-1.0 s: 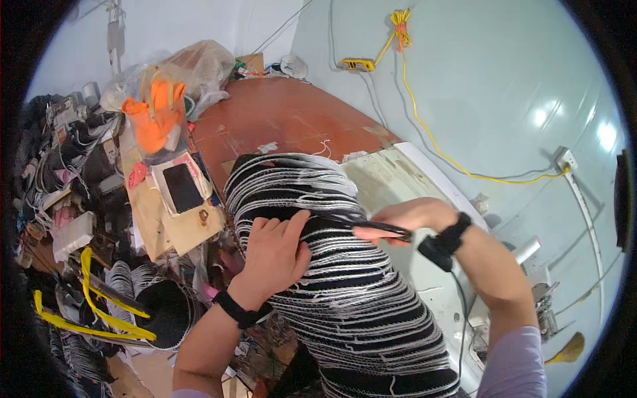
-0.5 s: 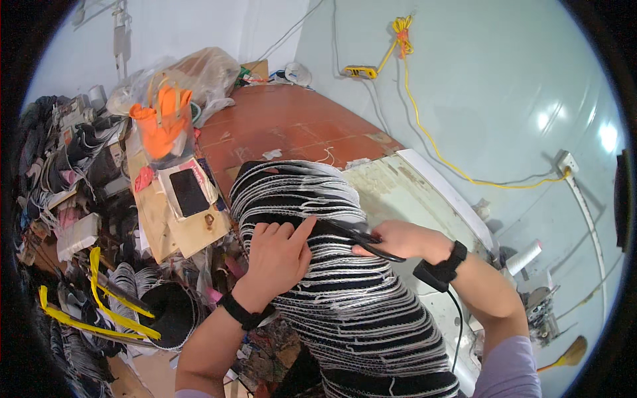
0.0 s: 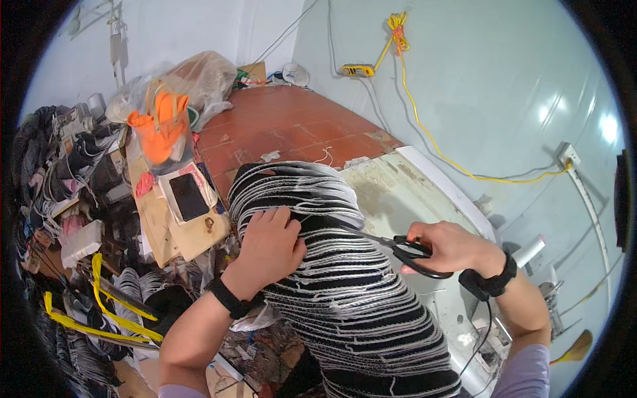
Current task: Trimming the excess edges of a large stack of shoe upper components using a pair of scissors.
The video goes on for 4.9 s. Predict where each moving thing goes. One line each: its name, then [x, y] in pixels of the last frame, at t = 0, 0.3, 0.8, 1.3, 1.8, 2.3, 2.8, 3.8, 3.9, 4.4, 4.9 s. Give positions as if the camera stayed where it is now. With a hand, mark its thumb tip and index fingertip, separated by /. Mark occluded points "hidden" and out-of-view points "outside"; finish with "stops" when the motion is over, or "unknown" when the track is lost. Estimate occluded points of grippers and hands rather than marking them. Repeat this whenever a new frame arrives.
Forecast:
black-handled scissors: [396, 247] [366, 227] [386, 238] [360, 228] [345, 220] [352, 215] [372, 217] [347, 217] [363, 220] [336, 214] [341, 207]
left hand: [298, 240]/[293, 232] [299, 246]/[293, 239] [298, 245]/[292, 234] [302, 244]/[298, 215] [304, 247]/[293, 236] [308, 239]/[300, 204] [299, 234]/[287, 231] [292, 234]/[286, 214] [292, 236]/[286, 224] [295, 234]/[285, 231] [298, 232]/[289, 208]
right hand: [403, 272]/[416, 248] [362, 238]/[384, 246] [391, 258]/[412, 248] [350, 241]/[373, 235] [333, 228]/[363, 236] [343, 225]/[366, 235] [379, 227]/[402, 235] [338, 227]/[369, 233] [362, 231]/[387, 231] [323, 223]/[355, 227] [327, 218]/[359, 228]

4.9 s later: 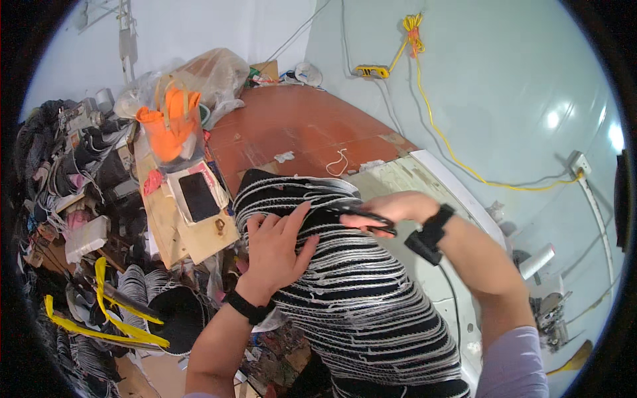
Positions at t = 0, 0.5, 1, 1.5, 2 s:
black-handled scissors: [356, 214] [376, 216] [387, 224] [357, 215] [346, 210]
left hand: [313, 239]/[304, 214] [310, 239]/[296, 235] [309, 239]/[295, 236] [313, 238]/[296, 233] [314, 233]/[302, 197]
right hand: [342, 225]/[373, 235] [374, 228]/[398, 237] [385, 235]/[411, 239] [345, 226]/[375, 227] [329, 218]/[364, 226]

